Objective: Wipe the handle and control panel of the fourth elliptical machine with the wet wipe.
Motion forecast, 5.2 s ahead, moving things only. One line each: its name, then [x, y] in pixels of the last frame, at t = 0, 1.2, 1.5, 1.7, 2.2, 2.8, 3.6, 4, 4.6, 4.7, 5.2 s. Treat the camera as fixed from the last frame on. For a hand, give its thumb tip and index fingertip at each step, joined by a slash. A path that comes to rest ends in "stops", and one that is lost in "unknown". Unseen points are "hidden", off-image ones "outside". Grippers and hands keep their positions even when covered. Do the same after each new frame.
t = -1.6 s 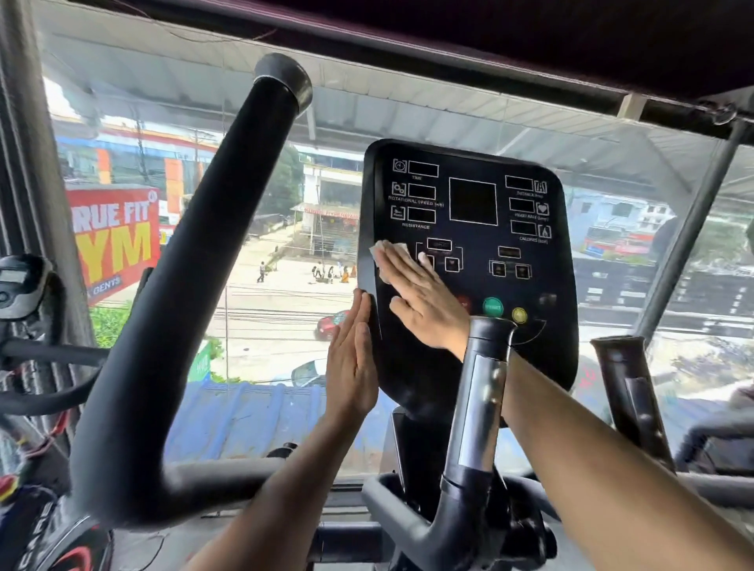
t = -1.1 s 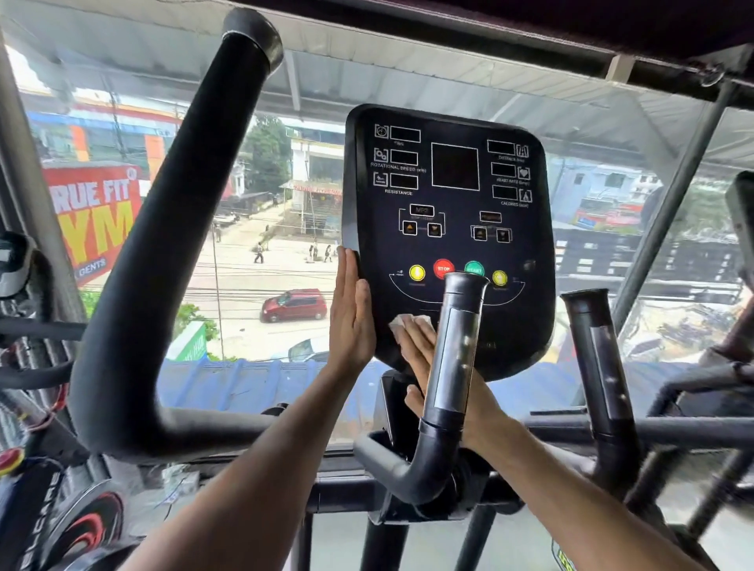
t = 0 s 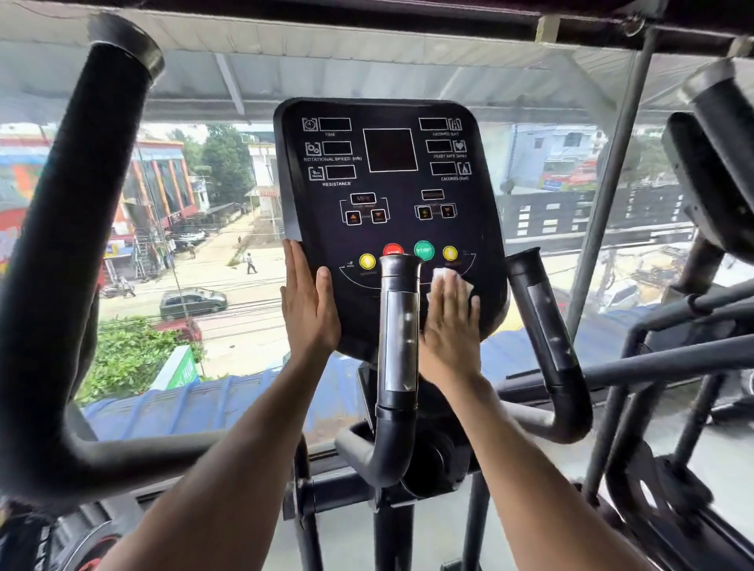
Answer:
white wet wipe: [452, 281] [417, 468] [382, 529] [347, 566] outside [444, 432] [434, 364] [449, 397] [376, 427] [370, 437] [313, 544]
left hand: [318, 268]/[294, 243] [327, 365]/[304, 328] [303, 473]/[290, 434] [261, 525]/[250, 483] [211, 552]/[212, 513] [349, 425]/[352, 403] unknown
right hand: [414, 307]/[443, 277] [422, 442]/[414, 427] [393, 526]/[381, 513] [360, 556]/[347, 547] outside/[277, 568] [453, 446]/[444, 432] [418, 370]/[428, 354] [422, 421]/[438, 390] [394, 454]/[396, 438] [391, 474]/[386, 467] outside/[317, 534]

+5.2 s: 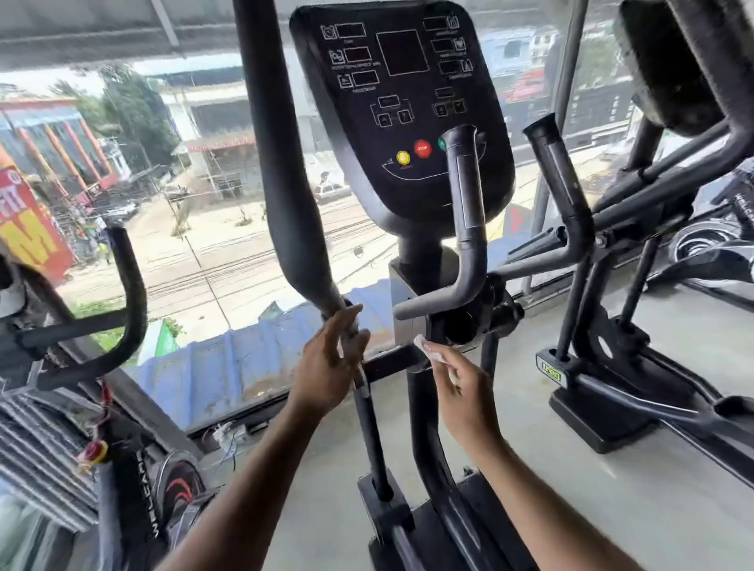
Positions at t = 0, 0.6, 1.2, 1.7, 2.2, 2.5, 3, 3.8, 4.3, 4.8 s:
white wet wipe: [424, 347] [416, 195] outside hidden hidden hidden outside [275, 27] [272, 66] [263, 25]
left hand: [365, 330]/[362, 312] [311, 123]/[243, 67] [310, 163]/[234, 92] [318, 169]/[243, 100] [311, 143]/[259, 103] [309, 144]/[260, 92] [311, 144]/[268, 91] [325, 188]/[261, 116] [334, 216]/[264, 149] [330, 212]/[261, 141]
right hand: [438, 359]/[425, 342] [438, 199]/[416, 171] [262, 6]/outside [227, 36]/[246, 23] [229, 3]/[241, 7] [248, 14]/outside outside [297, 31]/[286, 12] [301, 74]/[282, 57] [279, 18]/[265, 16]

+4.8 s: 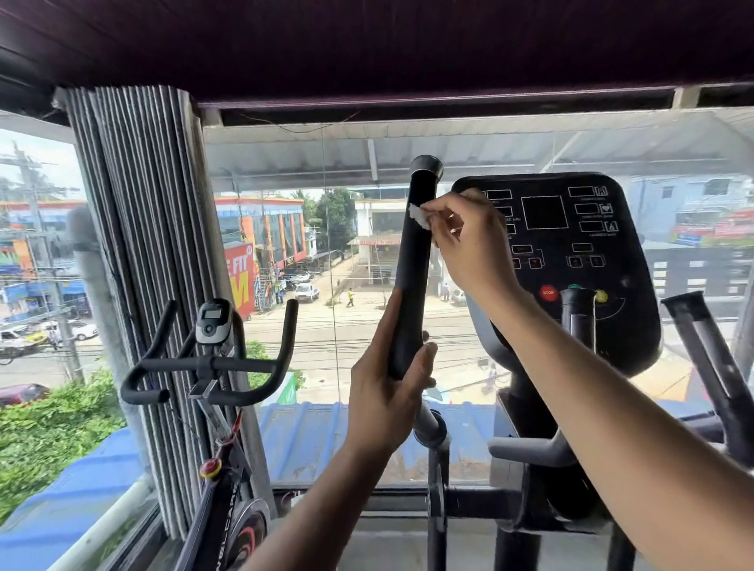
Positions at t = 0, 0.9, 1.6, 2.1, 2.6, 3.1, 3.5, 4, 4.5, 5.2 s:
white wet wipe: [419, 215] [417, 291] [427, 278] [402, 234] [401, 217] [389, 254] [387, 297] [389, 284] [398, 276] [413, 331]
left hand: [429, 344]/[395, 287] [373, 307]/[382, 270] [441, 165]/[456, 166] [442, 163]/[455, 171] [436, 162]/[458, 171] [438, 164]/[459, 173] [438, 164]/[460, 174] [441, 191]/[457, 193] [438, 208]/[449, 196] [437, 211]/[453, 183]
right hand: [430, 213]/[422, 210] [432, 292]/[419, 280] [445, 274]/[431, 261] [419, 234]/[407, 233] [411, 211]/[408, 208] [392, 241]/[393, 242] [399, 285]/[388, 295] [399, 275]/[394, 279] [415, 278]/[403, 274] [423, 340]/[412, 329]

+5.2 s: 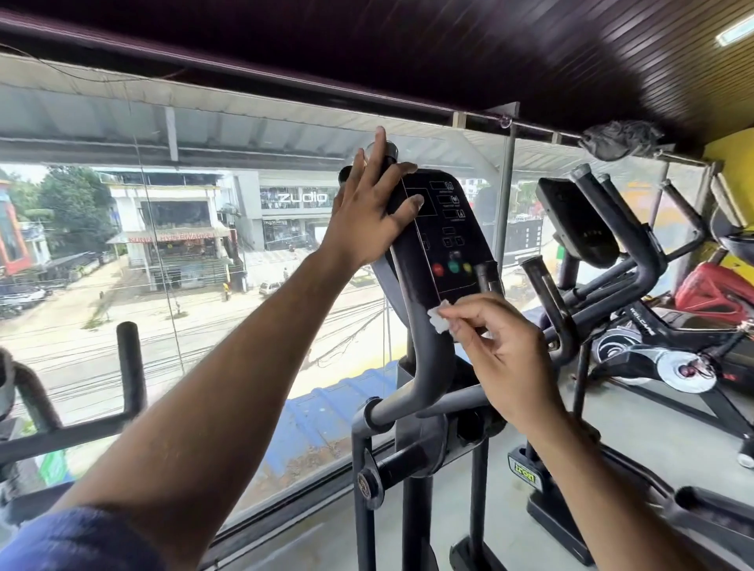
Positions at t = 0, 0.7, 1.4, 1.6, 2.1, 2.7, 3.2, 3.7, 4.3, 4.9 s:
white wet wipe: [441, 318] [446, 361] [417, 374] [423, 335] [430, 387] [435, 440] [434, 399] [397, 421] [387, 424] [436, 401]
left hand: [420, 198]/[415, 171] [419, 213]/[419, 197] [417, 213]/[417, 202] [419, 216]/[419, 203] [415, 215]/[421, 206] [403, 265]/[404, 231] [459, 308]/[463, 291] [449, 299]/[459, 289] [443, 300]/[446, 287] [440, 300]/[442, 287]
right hand: [454, 323]/[441, 315] [462, 348]/[446, 341] [438, 373]/[416, 365] [449, 332]/[434, 323] [460, 377]/[438, 365] [459, 441]/[440, 430] [446, 397]/[448, 390] [392, 425]/[396, 414] [384, 431]/[382, 422] [427, 408]/[436, 390]

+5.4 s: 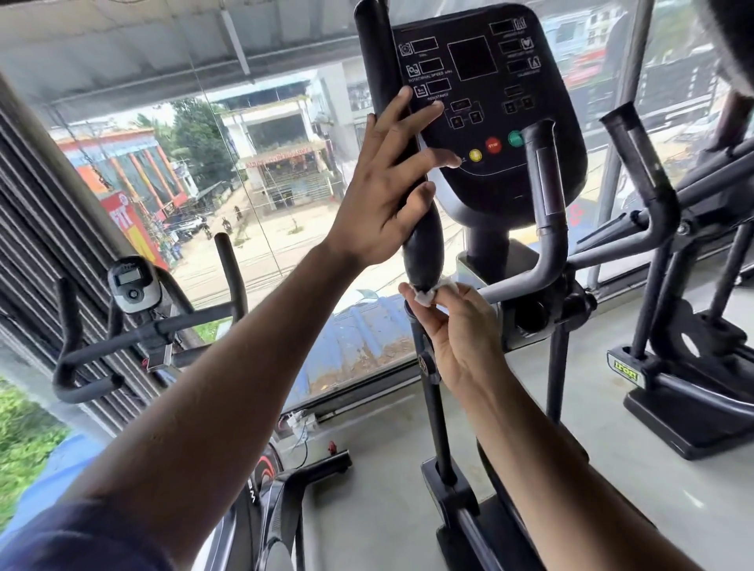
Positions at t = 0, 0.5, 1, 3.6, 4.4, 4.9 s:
white wet wipe: [434, 292] [424, 312] [419, 372] [407, 274] [420, 285] [422, 286]
left hand: [432, 179]/[448, 163] [427, 182]/[443, 165] [362, 322]/[361, 292] [406, 285]/[442, 277] [401, 289]/[427, 283] [401, 289]/[424, 279]
right hand: [421, 296]/[432, 284] [425, 313]/[429, 305] [424, 380]/[419, 371] [395, 275]/[406, 274] [408, 286]/[420, 284] [408, 290]/[421, 283]

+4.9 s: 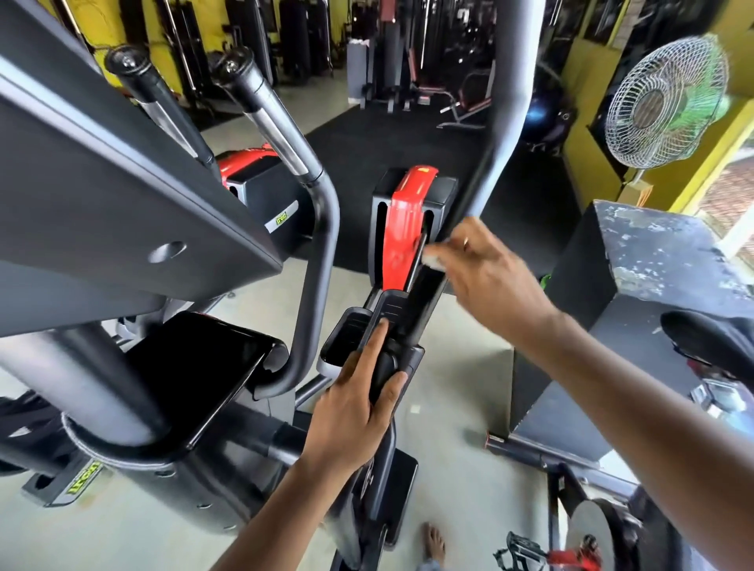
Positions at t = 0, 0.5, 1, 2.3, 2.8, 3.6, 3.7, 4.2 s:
white wet wipe: [434, 259] [403, 329] [475, 191] [477, 158] [491, 149] [518, 131] [544, 101] [516, 126]
left hand: [403, 374]/[385, 320] [410, 372]/[384, 316] [426, 362]/[398, 298] [426, 363]/[386, 302] [417, 396]/[373, 342] [475, 293]/[450, 214] [471, 278]/[450, 203] [471, 269]/[453, 201]
right hand: [458, 256]/[438, 251] [418, 338]/[399, 320] [496, 195]/[473, 176] [512, 168]/[492, 157] [438, 338]/[425, 334] [547, 128]/[523, 114] [566, 90]/[543, 84] [532, 119]/[513, 118]

